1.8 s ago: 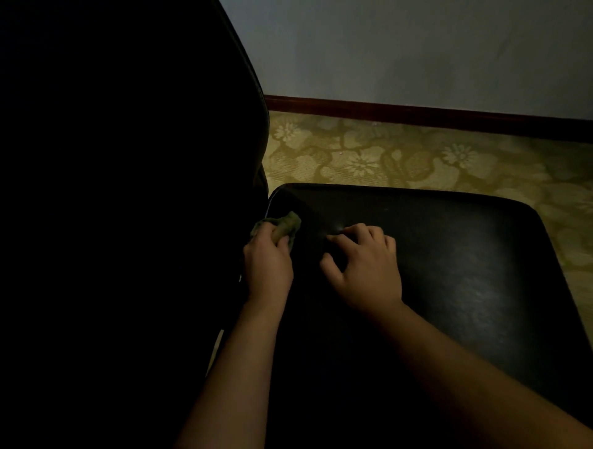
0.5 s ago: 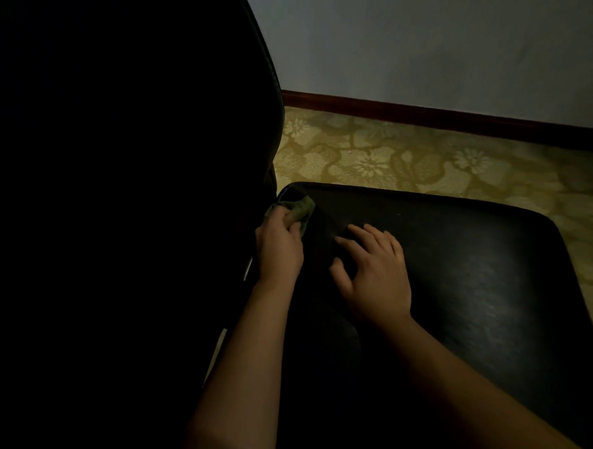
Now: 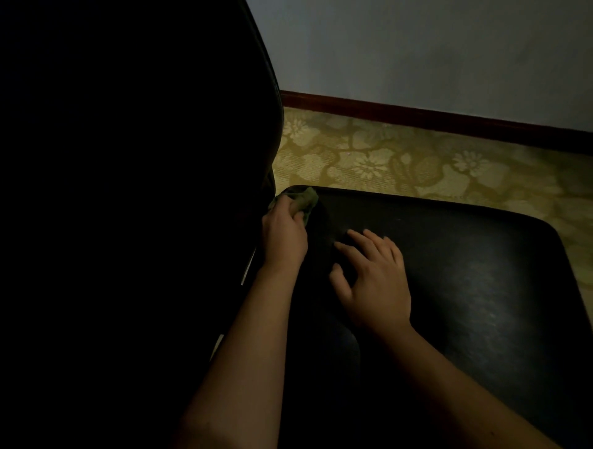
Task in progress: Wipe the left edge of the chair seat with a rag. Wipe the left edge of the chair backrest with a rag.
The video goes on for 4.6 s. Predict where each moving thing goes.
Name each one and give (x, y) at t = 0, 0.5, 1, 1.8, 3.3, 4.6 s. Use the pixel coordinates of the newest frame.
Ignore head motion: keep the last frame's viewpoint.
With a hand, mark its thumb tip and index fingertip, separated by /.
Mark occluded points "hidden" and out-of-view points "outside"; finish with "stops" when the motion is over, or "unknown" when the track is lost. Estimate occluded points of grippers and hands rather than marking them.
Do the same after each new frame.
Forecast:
green rag: (300, 202) (301, 197) (304, 190) (309, 180) (292, 379) hidden
left hand: (297, 210)/(295, 205) (299, 202)/(297, 196) (302, 195)/(300, 190) (302, 185)/(300, 180) (263, 442)/(265, 379) unknown
right hand: (335, 264)/(336, 245) (335, 263)/(336, 245) (336, 262)/(336, 244) (337, 262)/(336, 243) (311, 391)/(312, 364) unknown

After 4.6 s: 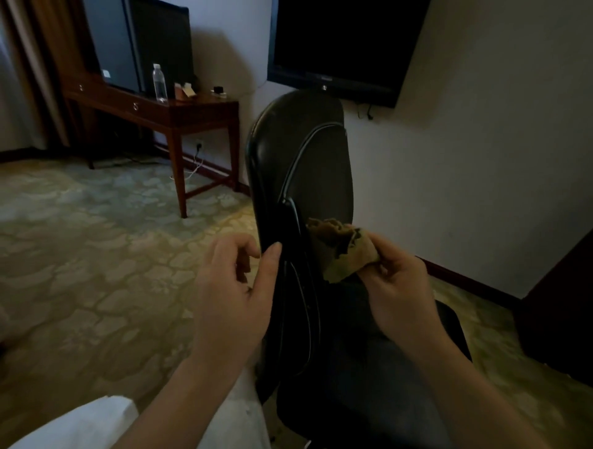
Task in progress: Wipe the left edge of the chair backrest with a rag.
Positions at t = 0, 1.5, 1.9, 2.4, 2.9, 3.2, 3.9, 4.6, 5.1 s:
green rag: (341, 250) (303, 226) (298, 219) (299, 231) (297, 229) (308, 250) (301, 254) (309, 265) (310, 267)
left hand: (272, 245)/(261, 253) (269, 223)/(280, 200) (268, 222)/(280, 204) (268, 220)/(282, 205) (267, 227)/(278, 208) (268, 230)/(278, 207) (267, 230)/(275, 207) (267, 233)/(276, 211) (270, 242)/(271, 214)
right hand: (351, 261)/(343, 232) (312, 232)/(300, 205) (310, 223)/(297, 196) (311, 235)/(298, 209) (308, 234)/(296, 207) (321, 251)/(302, 229) (311, 260)/(302, 234) (320, 269)/(308, 245) (321, 275)/(312, 255)

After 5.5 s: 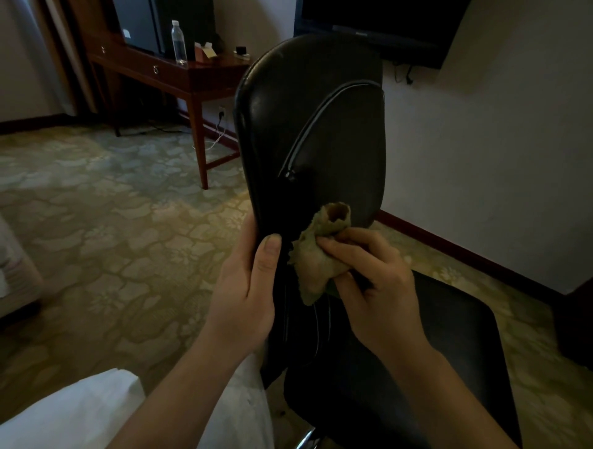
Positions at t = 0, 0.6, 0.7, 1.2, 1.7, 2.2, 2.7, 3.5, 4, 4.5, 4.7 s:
green rag: (319, 254) (325, 271) (325, 267) (325, 276) (327, 283) (326, 280) (335, 270) (328, 256) (340, 259) (341, 276) (337, 270)
left hand: (272, 231)/(279, 197) (271, 233)/(280, 199) (269, 236)/(275, 198) (275, 236)/(281, 200) (274, 249)/(273, 212) (271, 251)/(269, 214) (271, 252)/(269, 214) (273, 249)/(272, 211) (272, 250)/(271, 214) stops
right hand: (333, 263)/(323, 237) (337, 279)/(328, 253) (337, 275)/(327, 251) (337, 281)/(329, 258) (339, 289)/(330, 265) (337, 285)/(329, 262) (337, 276)/(331, 263) (342, 274)/(338, 251) (340, 269)/(329, 261) (346, 269)/(345, 270) (343, 260)/(350, 244)

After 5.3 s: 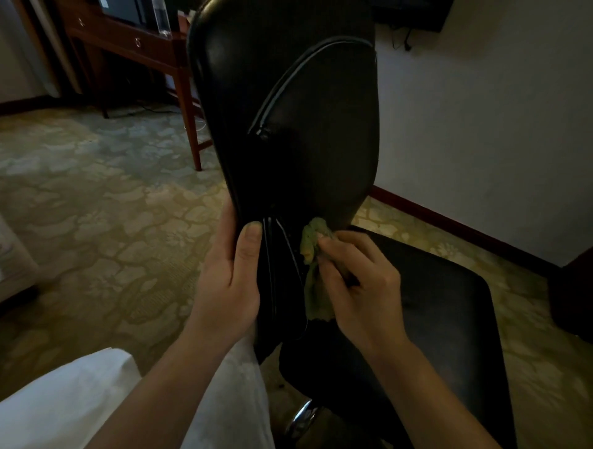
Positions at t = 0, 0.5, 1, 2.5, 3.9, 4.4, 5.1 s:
green rag: (315, 264) (309, 265) (319, 266) (317, 269) (326, 306) (323, 303) (324, 293)
left hand: (246, 225)/(242, 184) (258, 251)/(254, 213) (258, 253)/(255, 215) (262, 276)/(268, 248) stops
right hand: (325, 257)/(319, 237) (322, 251)/(313, 228) (332, 253)/(323, 231) (327, 255)/(317, 237) (334, 297)/(325, 283) (330, 293)/(322, 279) (332, 282)/(323, 269)

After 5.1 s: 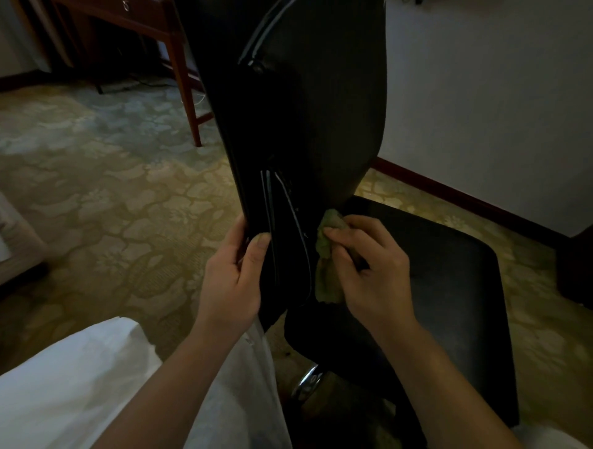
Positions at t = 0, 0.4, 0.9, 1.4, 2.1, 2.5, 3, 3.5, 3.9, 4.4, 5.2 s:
green rag: (327, 256) (334, 271) (328, 274) (326, 271) (330, 278) (329, 275) (326, 274) (327, 273) (329, 283) (328, 292) (323, 302)
left hand: (262, 236)/(267, 209) (266, 242)/(266, 207) (266, 260)/(263, 222) (266, 261)/(262, 224) (266, 259)/(263, 222) (266, 259)/(264, 223) (268, 265)/(263, 227) (267, 274)/(271, 242) (268, 274)/(272, 242) (266, 274)/(264, 241) (268, 275)/(271, 243)
right hand: (335, 244)/(326, 230) (341, 261)/(331, 250) (336, 263)/(327, 253) (336, 260)/(326, 249) (338, 266)/(327, 256) (337, 265)/(328, 255) (338, 262)/(329, 250) (337, 261)/(328, 249) (339, 270)/(329, 257) (336, 279)/(327, 266) (332, 293)/(325, 277)

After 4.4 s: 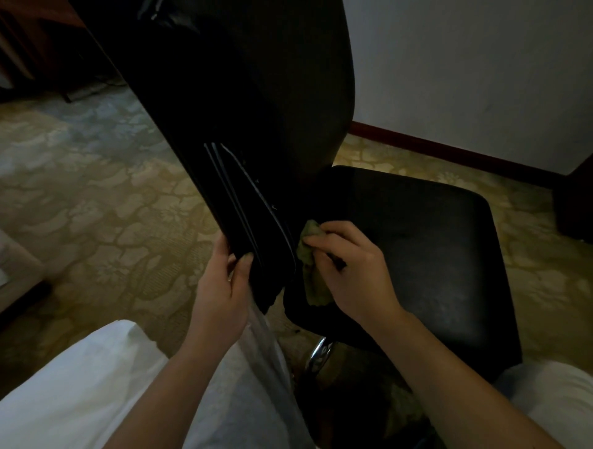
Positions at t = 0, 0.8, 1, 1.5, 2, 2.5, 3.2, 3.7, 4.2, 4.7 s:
green rag: (311, 263) (309, 274) (317, 297) (303, 289) (295, 294) (315, 279) (245, 173) (252, 190) stops
left hand: (246, 255)/(239, 222) (247, 255)/(245, 222) (248, 256)/(246, 223) (247, 256)/(243, 222) (247, 255)/(239, 220) (242, 253)/(237, 222) (201, 177)/(208, 140) (200, 177)/(204, 139) stops
right hand: (318, 249)/(307, 237) (317, 264)/(307, 249) (322, 290)/(309, 278) (312, 284)/(304, 271) (305, 288)/(301, 281) (322, 269)/(314, 258) (255, 171)/(240, 142) (257, 187)/(259, 164) (261, 187)/(255, 164) (264, 188)/(255, 168)

